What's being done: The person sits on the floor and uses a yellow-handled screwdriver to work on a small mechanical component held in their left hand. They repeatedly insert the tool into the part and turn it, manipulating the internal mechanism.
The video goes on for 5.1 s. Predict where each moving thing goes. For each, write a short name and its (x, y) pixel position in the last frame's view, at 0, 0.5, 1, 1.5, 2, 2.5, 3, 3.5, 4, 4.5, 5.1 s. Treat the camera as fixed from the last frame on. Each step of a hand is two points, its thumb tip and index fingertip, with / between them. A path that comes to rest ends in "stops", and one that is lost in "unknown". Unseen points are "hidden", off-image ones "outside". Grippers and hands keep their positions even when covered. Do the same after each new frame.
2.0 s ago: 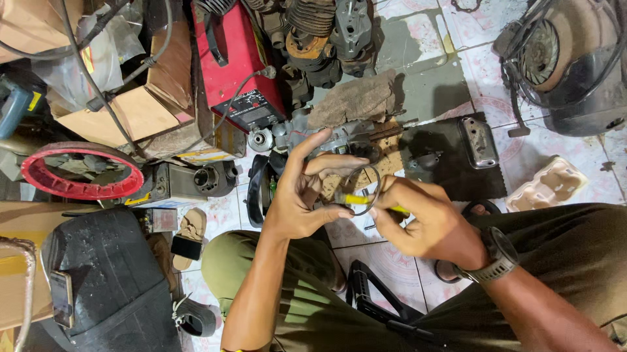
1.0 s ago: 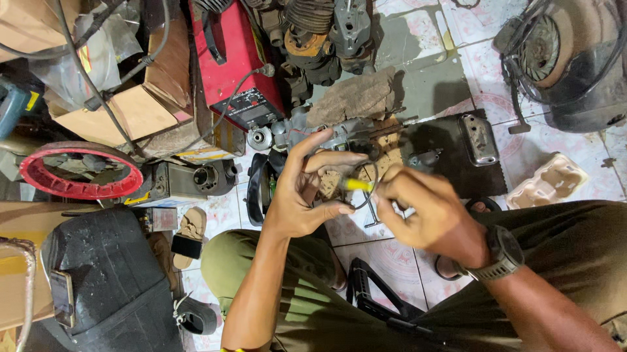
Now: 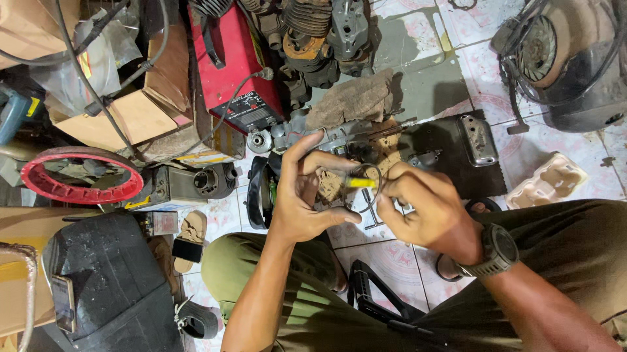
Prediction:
yellow-handled wire brush: (368, 183) (370, 182) (369, 180) (370, 181) (369, 185) (370, 185) (371, 185) (367, 187) (365, 187) (363, 194) (360, 198)
left hand: (360, 224)/(317, 132) (364, 226)/(315, 132) (363, 223)/(311, 132) (365, 222)/(314, 135) (363, 223)/(313, 134) (355, 222)/(316, 132) (357, 216)/(324, 134) (349, 220)/(321, 132) (347, 216)/(316, 130) (347, 222)/(319, 134) (353, 218)/(319, 130)
right hand: (375, 191)/(386, 198) (376, 186)/(386, 197) (376, 188)/(384, 193) (377, 190)/(385, 197) (378, 190)/(387, 203) (377, 191)/(387, 201) (379, 192)/(391, 200) (375, 196)/(387, 207) (374, 199)/(384, 206) (374, 203)/(385, 214) (375, 205)/(386, 217)

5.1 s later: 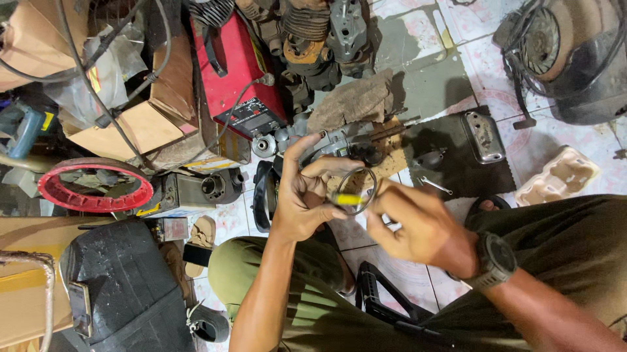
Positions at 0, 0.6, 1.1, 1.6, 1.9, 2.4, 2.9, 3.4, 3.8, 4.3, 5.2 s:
yellow-handled wire brush: (355, 199) (359, 190) (373, 168) (374, 164) (374, 161) (372, 162) (366, 165) (378, 158) (390, 143) (374, 165) (385, 158)
thin metal ring: (355, 192) (358, 181) (364, 179) (360, 172) (362, 174) (357, 175) (350, 178) (344, 169) (336, 162) (349, 183) (347, 184)
left hand: (348, 219)/(312, 134) (369, 212)/(306, 132) (372, 203)/(307, 133) (373, 192)/(347, 144) (372, 188)/(350, 158) (370, 183)/(345, 167) (372, 184)/(346, 171) (347, 172)/(338, 165) (312, 161)/(351, 149) (371, 183)/(359, 165) (376, 184)/(365, 172)
right hand: (370, 206)/(381, 218) (371, 196)/(381, 207) (385, 174)/(388, 184) (383, 169)/(385, 179) (386, 171)/(389, 180) (385, 167)/(387, 182) (376, 170)/(382, 183) (390, 166)/(395, 173) (399, 151)/(404, 149) (389, 168)/(393, 176) (397, 159)/(404, 172)

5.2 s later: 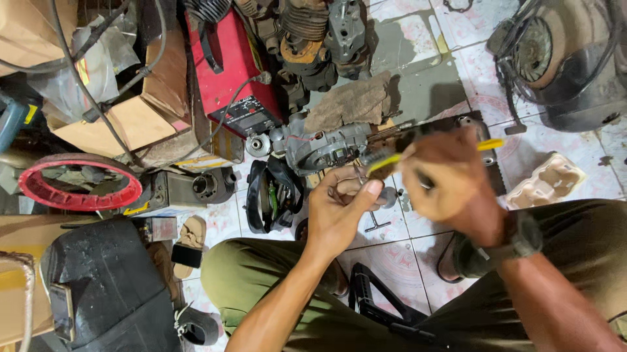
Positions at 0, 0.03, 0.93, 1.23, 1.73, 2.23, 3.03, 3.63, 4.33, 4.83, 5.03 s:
yellow-handled wire brush: (389, 160) (383, 167) (384, 162) (393, 157) (387, 162) (389, 164) (383, 163) (384, 167) (431, 147) (387, 172) (398, 177)
thin metal ring: (349, 186) (350, 187) (346, 182) (352, 184) (365, 185) (362, 187) (364, 186) (368, 186) (360, 176) (354, 181) (356, 182)
left hand: (378, 186)/(366, 174) (380, 186)/(368, 174) (370, 180)/(363, 176) (369, 177)/(367, 176) (353, 164)/(380, 179) (345, 167)/(376, 180) (348, 163)/(382, 183) (350, 163)/(386, 186) (346, 166)/(372, 165) (342, 156)/(362, 174) (334, 157)/(369, 169)
right hand: (401, 162)/(408, 175) (398, 167)/(404, 181) (394, 160)/(403, 180) (410, 157)/(416, 178) (398, 165)/(401, 180) (404, 170)/(407, 182) (400, 172)/(398, 180) (400, 178)/(400, 187) (426, 145)/(427, 142) (384, 176)/(383, 160) (369, 190)/(370, 180)

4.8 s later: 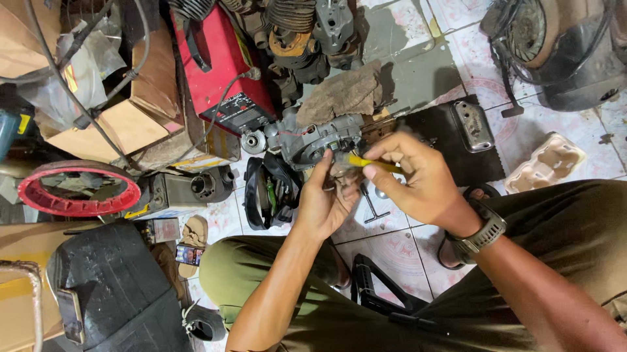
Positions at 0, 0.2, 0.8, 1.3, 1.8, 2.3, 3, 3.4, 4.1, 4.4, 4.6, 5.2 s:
yellow-handled wire brush: (372, 164) (383, 168) (388, 168) (386, 167) (367, 173) (361, 179) (353, 194) (360, 184) (360, 184) (363, 178) (356, 189) (363, 181)
thin metal ring: (343, 174) (344, 176) (344, 180) (335, 189) (338, 189) (335, 189) stops
left hand: (330, 149)/(350, 166) (322, 151)/(357, 161) (300, 153)/(359, 167) (288, 156)/(350, 175) (296, 156)/(353, 175) (295, 160)/(350, 177) (295, 156)/(351, 173) (293, 157)/(349, 173) stops
right hand: (370, 168)/(368, 152) (354, 183)/(355, 174) (371, 185)/(364, 156) (373, 173)/(377, 170) (372, 170)/(384, 171) (372, 174)/(386, 176) (361, 190)/(375, 195) (370, 180)/(384, 185) (373, 181)/(382, 185) (371, 176)/(385, 180) (366, 187)/(374, 191) (373, 180)/(386, 184)

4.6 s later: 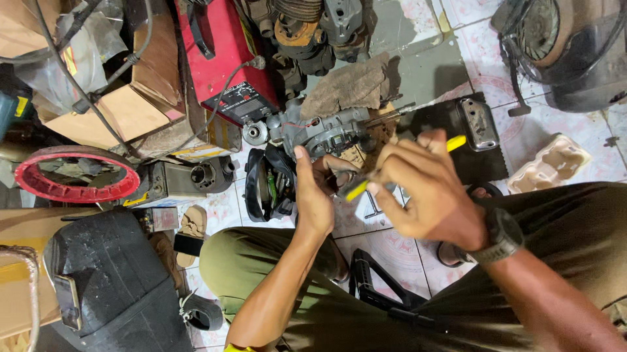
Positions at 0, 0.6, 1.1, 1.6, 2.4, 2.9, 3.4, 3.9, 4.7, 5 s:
yellow-handled wire brush: (363, 187) (371, 179) (365, 187) (362, 190) (382, 177) (364, 196) (364, 197) (363, 200) (363, 200) (371, 190)
left hand: (298, 152)/(358, 169) (296, 153)/(355, 171) (298, 152)/(355, 168) (299, 152)/(358, 169) (289, 151)/(343, 173) (300, 149)/(351, 176) stops
right hand: (374, 185)/(382, 190) (382, 178)/(395, 183) (375, 185)/(388, 192) (372, 188)/(380, 194) (392, 172)/(405, 176) (373, 192)/(390, 199) (373, 191)/(394, 200) (373, 193)/(391, 200) (371, 194)/(390, 201) (378, 185)/(396, 192)

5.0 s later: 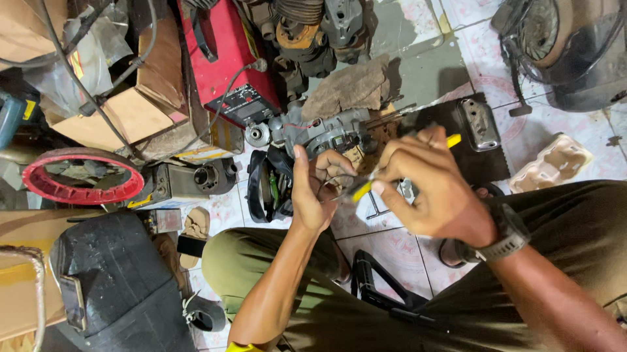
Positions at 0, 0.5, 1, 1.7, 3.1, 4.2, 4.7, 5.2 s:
yellow-handled wire brush: (368, 187) (366, 187) (363, 189) (359, 197) (383, 180) (360, 186) stops
left hand: (297, 149)/(347, 175) (294, 150)/(346, 173) (296, 148)/(347, 173) (298, 149)/(350, 172) (290, 151)/(362, 156) (304, 148)/(354, 161) stops
right hand: (375, 183)/(393, 189) (376, 181)/(391, 191) (372, 186)/(390, 194) (368, 193)/(384, 199) (368, 184)/(365, 182) (371, 184)/(374, 184) (369, 183)/(382, 190) (366, 182)/(381, 193)

